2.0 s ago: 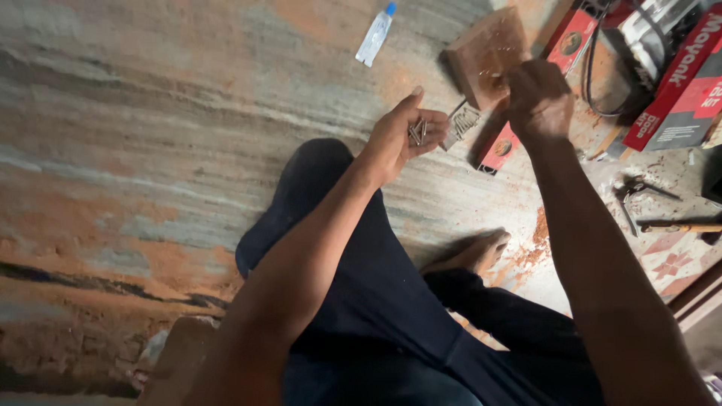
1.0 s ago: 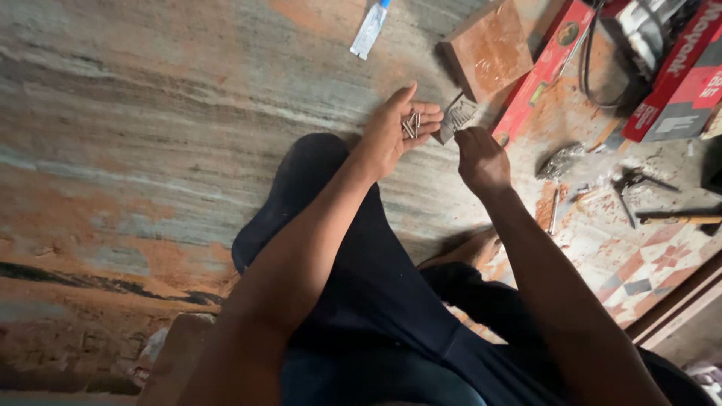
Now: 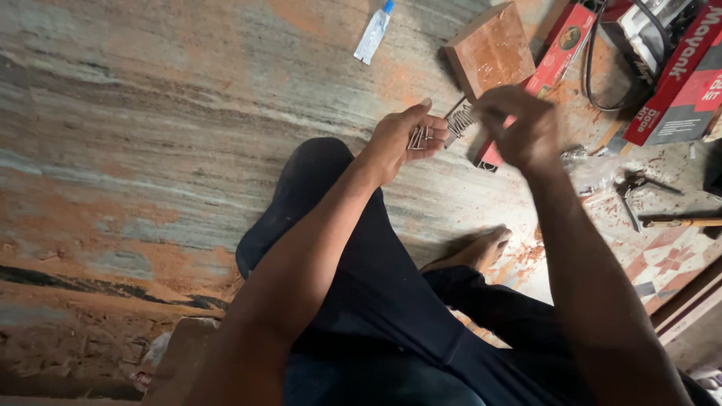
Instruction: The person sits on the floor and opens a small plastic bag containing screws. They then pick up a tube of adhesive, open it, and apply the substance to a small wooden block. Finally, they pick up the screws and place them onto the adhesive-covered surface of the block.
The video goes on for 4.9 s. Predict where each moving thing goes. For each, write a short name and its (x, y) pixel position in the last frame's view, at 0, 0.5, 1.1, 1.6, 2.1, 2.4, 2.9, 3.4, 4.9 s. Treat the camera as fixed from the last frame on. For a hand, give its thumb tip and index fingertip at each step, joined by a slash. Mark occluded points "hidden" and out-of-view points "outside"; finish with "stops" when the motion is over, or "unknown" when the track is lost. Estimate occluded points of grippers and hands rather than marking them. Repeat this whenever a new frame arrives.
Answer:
left hand: (425, 104)/(443, 126) (429, 107)/(441, 125) (426, 103)/(437, 122) (413, 91)/(443, 117) (416, 96)/(448, 134) (427, 113)/(442, 136) (428, 114)/(441, 129) (418, 105)/(438, 118) (430, 116)/(440, 132)
right hand: (478, 112)/(480, 106) (515, 76)/(507, 76) (498, 103)/(493, 98) (484, 120)/(482, 116) (434, 150)/(431, 138) (469, 117)/(470, 107) (500, 81)/(497, 84) (496, 119)/(494, 116) (500, 81)/(498, 81)

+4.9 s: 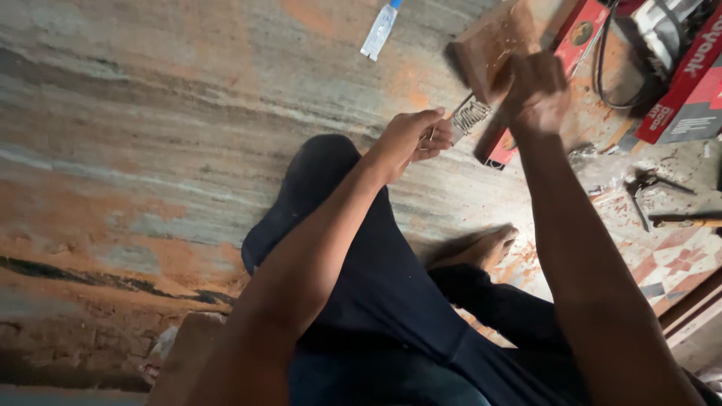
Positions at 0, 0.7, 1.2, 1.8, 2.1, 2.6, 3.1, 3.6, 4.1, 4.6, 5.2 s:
handful of metal screws: (426, 138) (429, 133) (431, 129) (445, 130) hidden hidden hidden hidden hidden hidden hidden
left hand: (439, 110)/(448, 127) (439, 111)/(449, 127) (436, 103)/(449, 121) (414, 81)/(461, 120) (425, 84)/(467, 130) (435, 135)/(444, 131) (433, 127)/(445, 130) (431, 128)/(442, 130) (434, 125)/(440, 127) (434, 123)/(439, 124) (452, 141)/(449, 141)
right hand: (510, 75)/(508, 75) (512, 86)/(513, 76) (506, 109)/(505, 106) (459, 146)/(458, 134) (439, 152)/(433, 145) (530, 56)/(534, 49) (523, 72)/(513, 69) (497, 99)/(494, 95) (487, 126)/(487, 122) (468, 138)/(473, 126) (602, 169)/(605, 166)

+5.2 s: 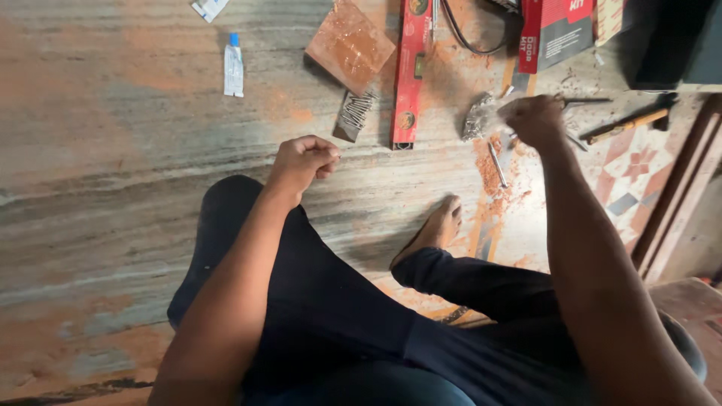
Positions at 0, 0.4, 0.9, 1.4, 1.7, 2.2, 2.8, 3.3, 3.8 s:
left hand: (334, 152)/(335, 152) (331, 150)/(331, 153) (320, 145)/(318, 150) (318, 149)/(321, 151) (320, 147)/(322, 150) (309, 144)/(312, 141) (304, 132)/(306, 125) (364, 146)/(366, 141) (324, 147)/(324, 147)
right hand: (508, 111)/(510, 106) (486, 121)/(488, 118) (561, 85)/(561, 88) (383, 34)/(383, 29) (370, 42)/(368, 35) (365, 54)/(365, 57) (413, 104)/(412, 108) (382, 132)/(374, 132) (389, 104)/(391, 94)

